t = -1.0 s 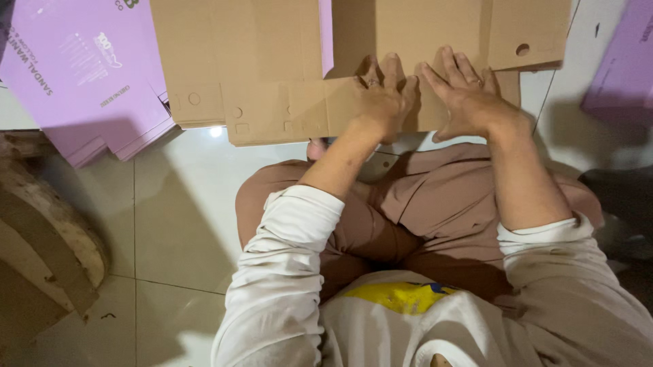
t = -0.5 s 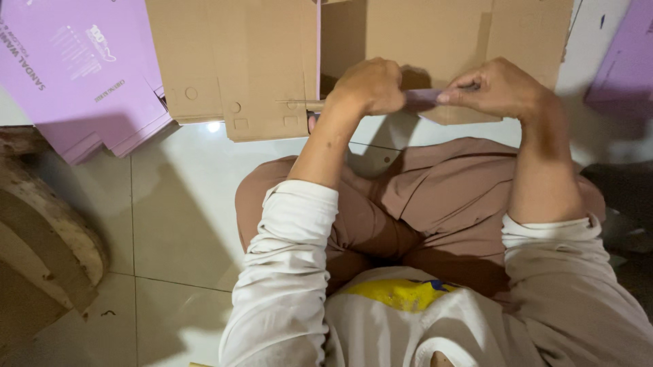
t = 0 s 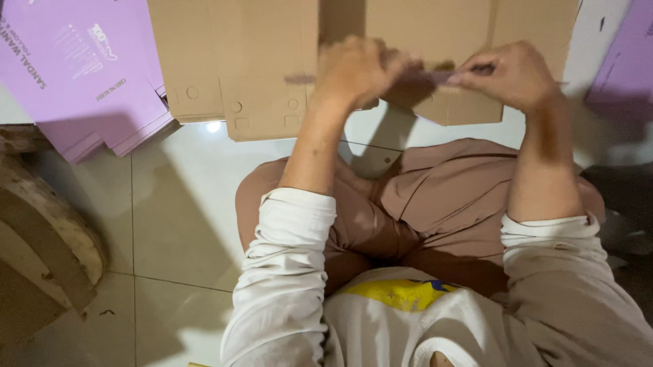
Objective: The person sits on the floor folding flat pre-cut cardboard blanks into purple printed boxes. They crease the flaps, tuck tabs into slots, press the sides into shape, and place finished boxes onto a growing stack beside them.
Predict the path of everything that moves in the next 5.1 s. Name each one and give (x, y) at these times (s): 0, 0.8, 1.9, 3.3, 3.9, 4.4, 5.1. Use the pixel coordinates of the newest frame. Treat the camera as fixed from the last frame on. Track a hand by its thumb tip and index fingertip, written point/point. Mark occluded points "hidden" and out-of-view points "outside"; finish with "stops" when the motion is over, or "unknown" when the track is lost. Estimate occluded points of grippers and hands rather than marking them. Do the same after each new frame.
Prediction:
brown cardboard box blank with purple printed side: (437, 39) (447, 17) (465, 11) (454, 14) (458, 6) outside (465, 1)
left hand: (406, 57)/(377, 54) (314, 12)/(319, 6) (385, 21)/(368, 1) (317, 14)/outside (423, 59)/(426, 35) (432, 63)/(440, 44) (420, 20)/(406, 23)
right hand: (453, 83)/(460, 74) (493, 55)/(503, 50) (476, 51)/(475, 47) (534, 43)/outside (509, 28)/(507, 4) (533, 22)/outside (493, 35)/(493, 8)

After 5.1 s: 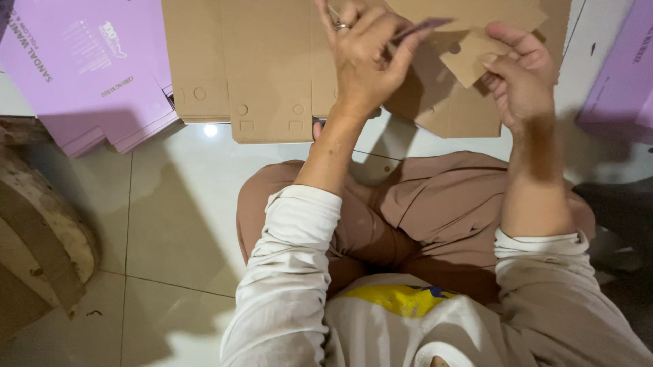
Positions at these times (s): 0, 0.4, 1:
brown cardboard box blank with purple printed side: (467, 22) (458, 27) (454, 34)
left hand: (424, 37)/(411, 39) (423, 55)/(418, 52) (425, 72)/(419, 75)
right hand: (492, 55)/(492, 30) (454, 63)/(469, 44) (442, 66)/(442, 75)

